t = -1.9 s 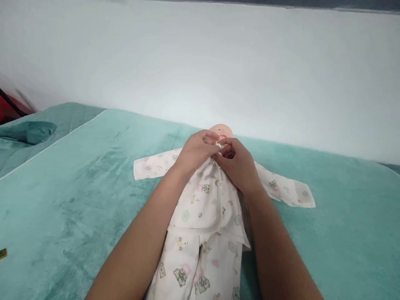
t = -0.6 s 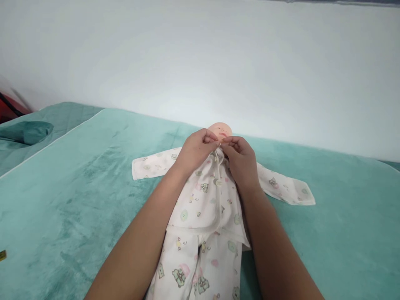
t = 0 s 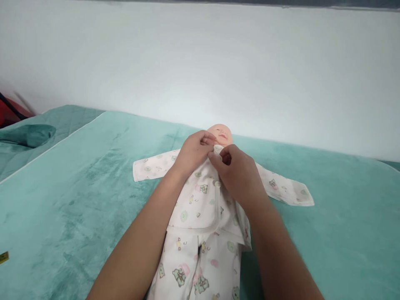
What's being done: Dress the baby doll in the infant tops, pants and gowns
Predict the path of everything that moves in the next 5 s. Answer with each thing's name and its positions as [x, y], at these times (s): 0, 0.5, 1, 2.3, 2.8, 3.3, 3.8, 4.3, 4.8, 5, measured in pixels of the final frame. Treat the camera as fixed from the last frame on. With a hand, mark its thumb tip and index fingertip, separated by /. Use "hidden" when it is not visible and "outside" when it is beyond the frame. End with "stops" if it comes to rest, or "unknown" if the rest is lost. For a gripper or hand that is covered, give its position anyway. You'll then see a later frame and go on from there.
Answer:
left hand: [211, 149]/[218, 142] [212, 159]/[214, 164] [217, 165]/[217, 171] [215, 162]/[213, 167] [215, 164]/[215, 168] [212, 162]/[213, 161] [214, 162]/[211, 160] [220, 164]/[214, 162] [214, 173]/[213, 162] [214, 172]/[212, 158]
right hand: [212, 155]/[222, 165] [220, 158]/[220, 163] [219, 165]/[214, 164] [222, 164]/[218, 160] [218, 166]/[215, 161] [219, 164]/[217, 159] [220, 162]/[219, 158] [219, 163]/[220, 158] [218, 171]/[218, 162] [218, 171]/[218, 160]

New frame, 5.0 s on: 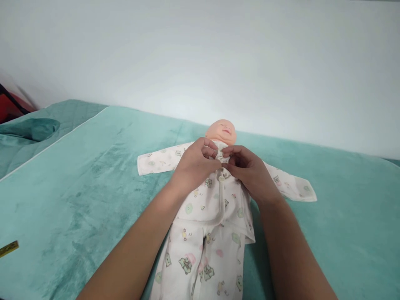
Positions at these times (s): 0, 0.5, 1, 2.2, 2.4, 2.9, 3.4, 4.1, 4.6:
left hand: [219, 166]/[217, 152] [219, 165]/[220, 155] [218, 161]/[223, 160] [218, 182]/[216, 183] [213, 177]/[212, 179] [226, 187]/[223, 183] [222, 185]/[219, 187] [226, 186]/[224, 186] [224, 185]/[222, 185]
right hand: [223, 165]/[222, 155] [223, 163]/[223, 157] [223, 162]/[225, 157] [228, 201]/[239, 207] [221, 222]/[226, 214] [240, 233]/[258, 247] [216, 200]/[226, 201] [227, 184]/[233, 201] [223, 188]/[227, 205]

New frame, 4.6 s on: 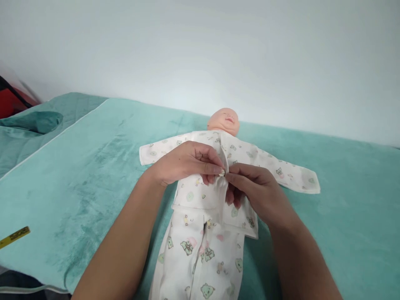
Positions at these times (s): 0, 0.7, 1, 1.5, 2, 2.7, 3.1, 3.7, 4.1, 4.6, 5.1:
left hand: [225, 171]/[222, 172] [225, 172]/[216, 173] [226, 172]/[218, 176] [220, 179]/[225, 169] [215, 178]/[223, 165] [221, 172]/[219, 171] [222, 170]/[218, 171] [217, 174]/[219, 172] [217, 171]/[217, 166] [225, 165]/[221, 162] [168, 219]/[177, 210]
right hand: [224, 175]/[228, 191] [221, 176]/[225, 181] [220, 173]/[225, 182] [222, 167]/[227, 176] [220, 173]/[228, 176] [221, 173]/[224, 175] [221, 173]/[224, 173] [220, 174]/[224, 175] [220, 175]/[226, 177] [226, 169]/[225, 177] [242, 238]/[240, 221]

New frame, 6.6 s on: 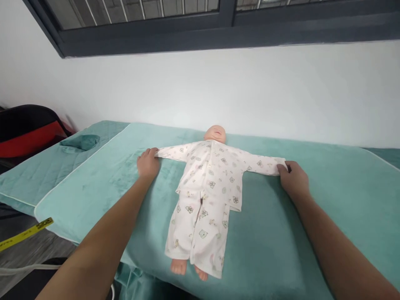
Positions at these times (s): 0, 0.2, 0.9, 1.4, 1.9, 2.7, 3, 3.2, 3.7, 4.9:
white printed infant pants: [199, 232] [199, 232] [199, 232] [199, 232] [199, 232] [199, 232] [199, 232] [199, 232] [202, 221] [201, 227]
left hand: [154, 158]/[158, 152] [155, 157]/[158, 152] [145, 157]/[147, 151] [148, 154]/[149, 152] [149, 155]/[149, 152] [141, 160]/[142, 157] [160, 209]/[166, 208] [172, 270]/[177, 246] [177, 270]/[187, 266] [170, 265]/[177, 259]
right hand: [280, 166]/[280, 164] [282, 166]/[282, 165] [275, 173]/[276, 164] [218, 153]/[213, 148] [236, 144]/[239, 145] [228, 171]/[238, 188] [224, 224]/[227, 221] [203, 284]/[214, 264] [200, 276]/[202, 274] [186, 285]/[174, 285]

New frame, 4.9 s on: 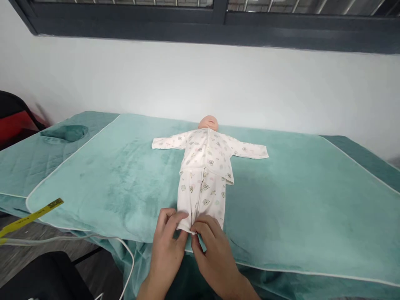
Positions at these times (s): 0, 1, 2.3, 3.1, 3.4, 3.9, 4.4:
white printed infant top: [207, 152] [206, 150] [208, 142] stops
white printed infant pants: [202, 200] [211, 183] stops
left hand: [184, 225]/[189, 218] [183, 157]/[184, 154] [181, 156]/[183, 145] [181, 155]/[180, 143] [163, 152]/[161, 145] [163, 153]/[164, 147] [161, 149]/[164, 146]
right hand: [198, 236]/[189, 236] [226, 155]/[226, 164] [239, 151]/[240, 147] [238, 156]/[238, 150] [248, 155]/[251, 151] stops

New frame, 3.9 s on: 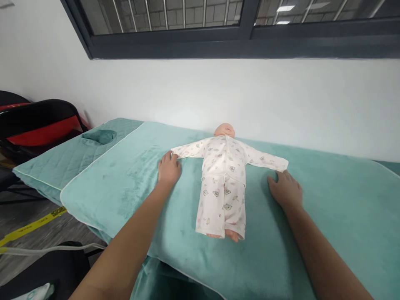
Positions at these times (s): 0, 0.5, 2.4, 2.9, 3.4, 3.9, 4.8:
white infant garment with teal print: [34, 292] [34, 292] hidden outside [287, 281] [295, 210] [304, 217]
right hand: [272, 178]/[277, 173] [271, 179]/[276, 174] [276, 215]/[277, 200] outside/[258, 256] [281, 274]/[276, 245] [289, 198]/[292, 199] [235, 240]/[238, 233]

